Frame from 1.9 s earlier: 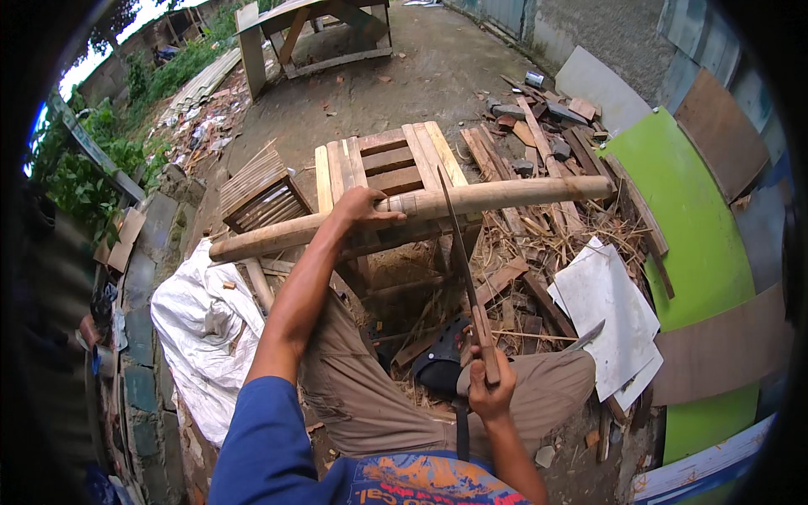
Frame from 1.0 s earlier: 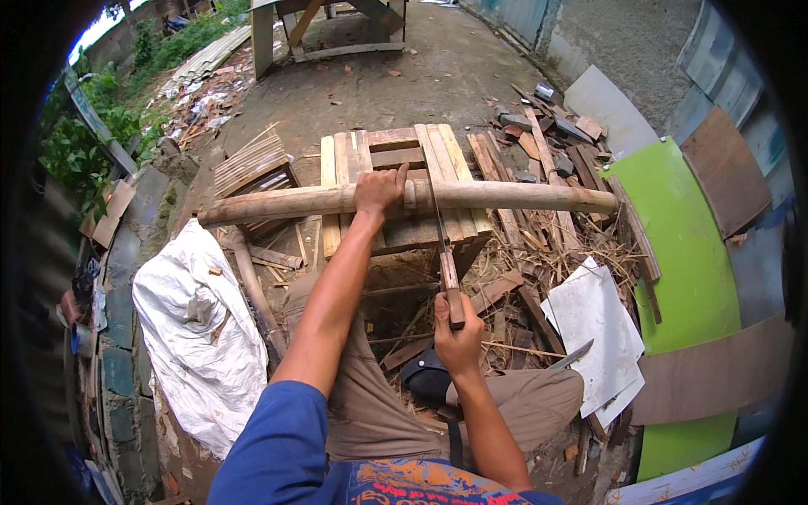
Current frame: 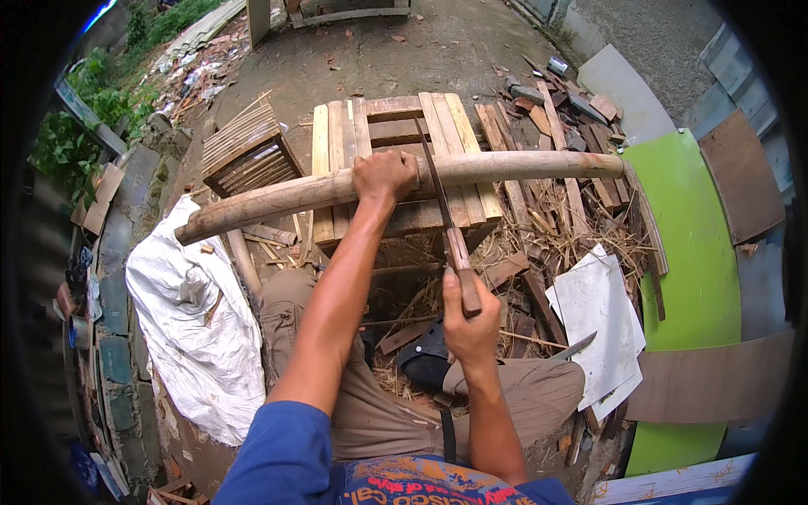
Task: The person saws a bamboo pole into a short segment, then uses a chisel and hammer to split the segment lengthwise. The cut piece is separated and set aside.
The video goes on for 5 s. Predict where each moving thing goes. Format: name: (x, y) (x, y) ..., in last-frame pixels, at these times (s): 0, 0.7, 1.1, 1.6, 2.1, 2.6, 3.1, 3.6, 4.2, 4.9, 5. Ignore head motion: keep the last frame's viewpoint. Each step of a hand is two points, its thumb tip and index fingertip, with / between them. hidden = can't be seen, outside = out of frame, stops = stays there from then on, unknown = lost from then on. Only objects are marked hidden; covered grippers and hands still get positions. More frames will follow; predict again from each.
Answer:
hand saw with wooden handle: (447, 221) (482, 211) (447, 237) (446, 236) (452, 279) (439, 210) (444, 261) (452, 287) (456, 255) (448, 205) (446, 241)
left hand: (405, 155)/(393, 172) (411, 148)/(388, 158) (407, 149)/(384, 159) (401, 147)/(384, 160) (401, 149)/(385, 165) (408, 172)/(396, 182) (409, 158)/(390, 166) (404, 156)/(388, 170) (405, 167)/(392, 179) (412, 154)/(394, 161) (406, 153)/(389, 161)
right hand: (446, 277)/(448, 292) (470, 298)/(468, 305) (450, 313)/(453, 327) (447, 303)/(446, 308) (449, 351)/(450, 344) (437, 268)/(435, 278) (439, 332)/(440, 334) (452, 361)/(453, 348) (462, 325)/(461, 325) (452, 276)/(453, 288) (449, 313)/(450, 314)

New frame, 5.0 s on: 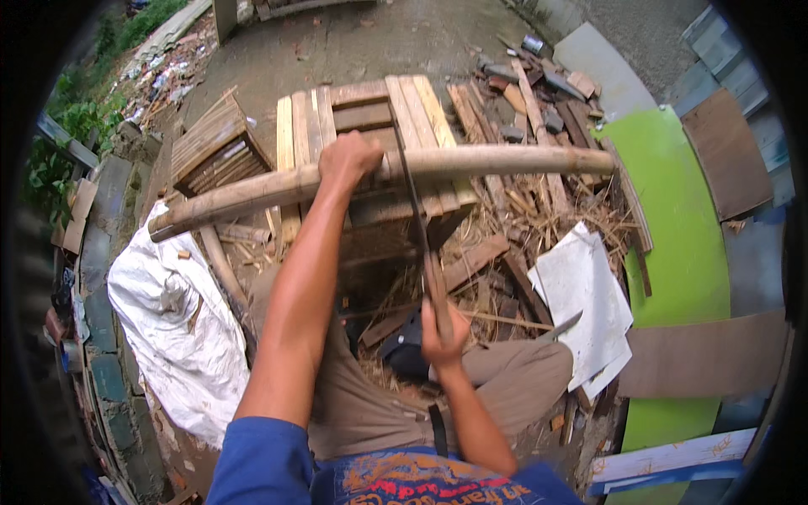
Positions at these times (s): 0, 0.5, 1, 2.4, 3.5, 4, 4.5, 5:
bamboo pole: (383, 165) (376, 170) (381, 172) (401, 188) (397, 163) (391, 169) (386, 171) (396, 172)
hand saw with wooden handle: (420, 234) (419, 253) (429, 249) (501, 279) (436, 216) (427, 195) (434, 226) (436, 190)
left hand: (376, 143)/(359, 152) (375, 145)/(360, 154) (377, 149)/(362, 163) (400, 122)/(378, 102) (398, 168)/(359, 143) (391, 147)/(365, 168) stops
right hand: (427, 308)/(428, 308) (426, 312)/(427, 314) (436, 325)/(437, 324) (482, 354)/(482, 358) (437, 284)/(441, 301) (433, 259)/(435, 269) (442, 296)/(440, 300) (447, 269)/(445, 271)

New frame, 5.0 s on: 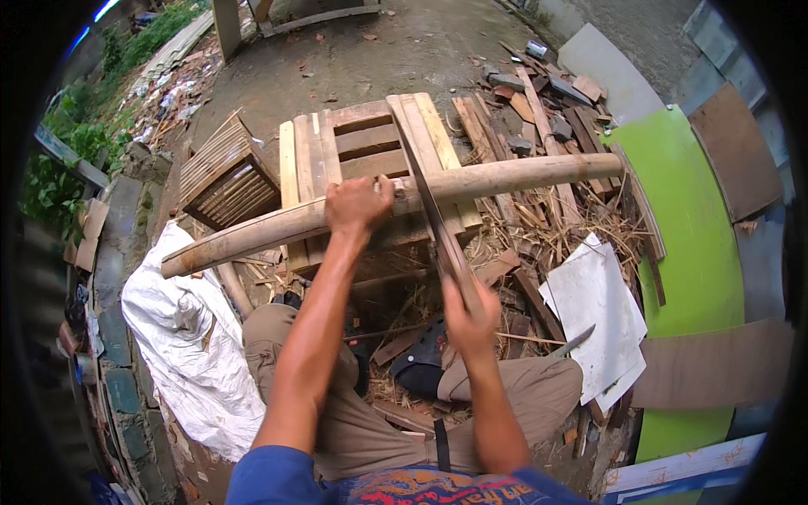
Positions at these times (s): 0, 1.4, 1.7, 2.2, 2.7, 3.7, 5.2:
bamboo pole: (394, 196) (408, 194) (416, 194) (420, 192) (412, 199) (429, 177) (370, 216)
hand saw with wooden handle: (433, 215) (571, 315) (549, 295) (514, 291) (511, 292) (525, 282) (525, 282)
machete knife: (571, 345) (571, 345) (571, 345) (571, 345) (571, 345) (541, 350) (481, 293)
left hand: (383, 175)/(360, 189) (376, 184)/(364, 185) (375, 195)/(365, 184) (368, 201)/(358, 186) (376, 205)/(365, 190) (383, 208)/(358, 171) (285, 255)/(259, 223)
right hand: (446, 296)/(445, 298) (530, 346)/(534, 342) (524, 310)/(525, 317) (490, 328)/(498, 330) (464, 326)/(468, 326) (501, 383)/(507, 386) (479, 323)/(493, 313)

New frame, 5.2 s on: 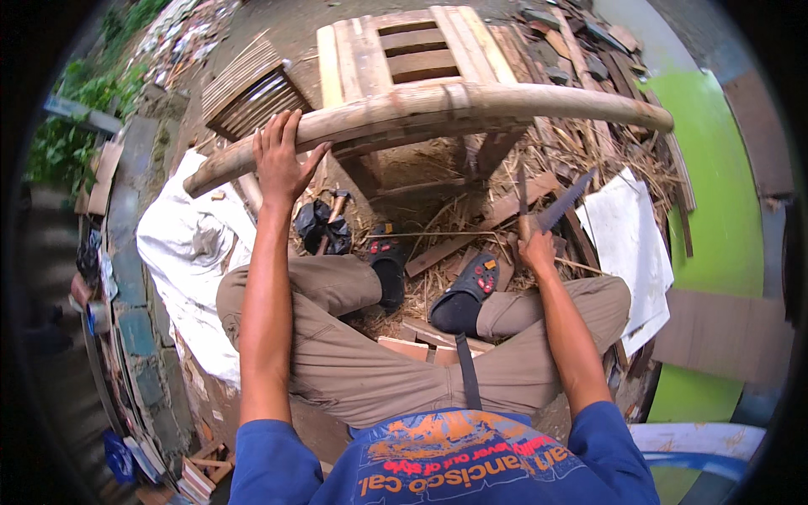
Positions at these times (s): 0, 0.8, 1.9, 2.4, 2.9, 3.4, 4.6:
bamboo pole: (423, 105) (401, 126) (429, 113) (475, 111) (467, 110) (456, 111) (443, 110)
machete knife: (523, 208) hidden (537, 217) (537, 217) (537, 217) (520, 192) (489, 130)
hammer: (331, 225) (340, 223) (366, 231) (477, 213) (483, 213) (483, 213) hidden
left hand: (327, 143)/(302, 108) (329, 244)/(307, 249) (351, 246)/(344, 250) (477, 201)/(471, 188) (422, 87)/(403, 98) (417, 90)/(402, 103) (423, 80)/(403, 86)
right hand: (519, 239)/(533, 231) (471, 143)/(470, 91) (479, 144)/(471, 96) (543, 144)/(536, 101) (538, 187)/(560, 167) (509, 228)/(525, 222) (483, 162)/(496, 168)

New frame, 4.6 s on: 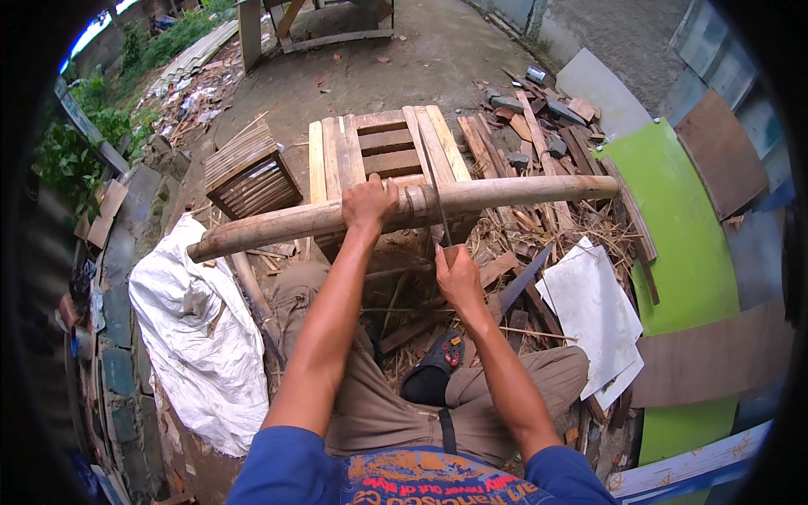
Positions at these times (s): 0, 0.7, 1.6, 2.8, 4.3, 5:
bamboo pole: (407, 205) (415, 202) (420, 202) (423, 200) (415, 190) (413, 195)
hand saw with wooden handle: (518, 284) (518, 284) (518, 284) (504, 297) (454, 236) (444, 212)
machete knife: (442, 221) (441, 228) (449, 235) (514, 311) stops
left hand: (391, 178)/(376, 183) (478, 152)/(474, 118) (398, 175)/(389, 186) (397, 172)/(387, 180) (403, 171)/(388, 187) (405, 176)/(390, 188)
right hand: (439, 248)/(452, 253) (435, 259)/(446, 266) (441, 268)/(449, 272) (468, 334)/(479, 323) (463, 289)/(466, 298) (459, 265)/(458, 275)

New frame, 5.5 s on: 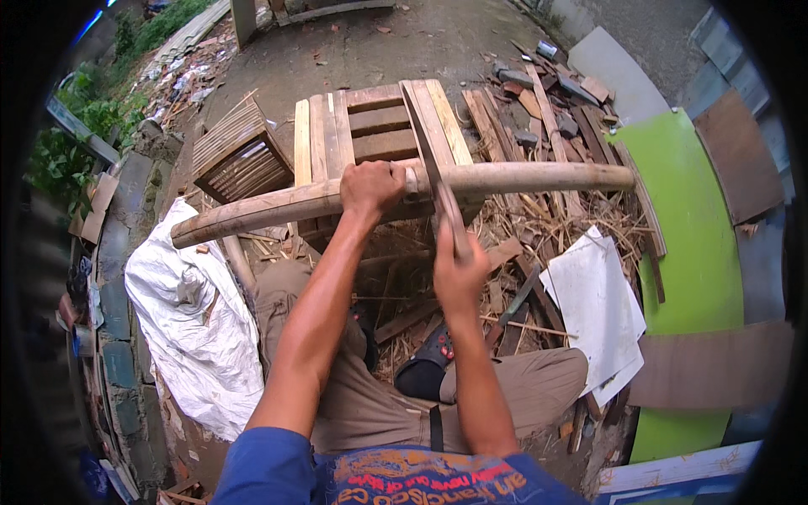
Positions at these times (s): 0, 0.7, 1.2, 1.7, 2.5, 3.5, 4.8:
hand saw with wooden handle: (434, 177) (435, 246) (429, 191) (473, 249) (436, 202) (449, 260) (428, 177)
left hand: (393, 161)/(378, 174) (386, 161)/(376, 173) (394, 182)/(387, 176) (395, 159)/(382, 170) (397, 161)/(381, 174) (391, 168)/(381, 175) (392, 157)/(375, 174)
right hand: (439, 237)/(439, 248) (450, 300)/(451, 307) (433, 244)/(434, 249) (459, 296)/(454, 303) (432, 249)/(430, 262) (451, 311)/(450, 326) (429, 215)/(427, 228)

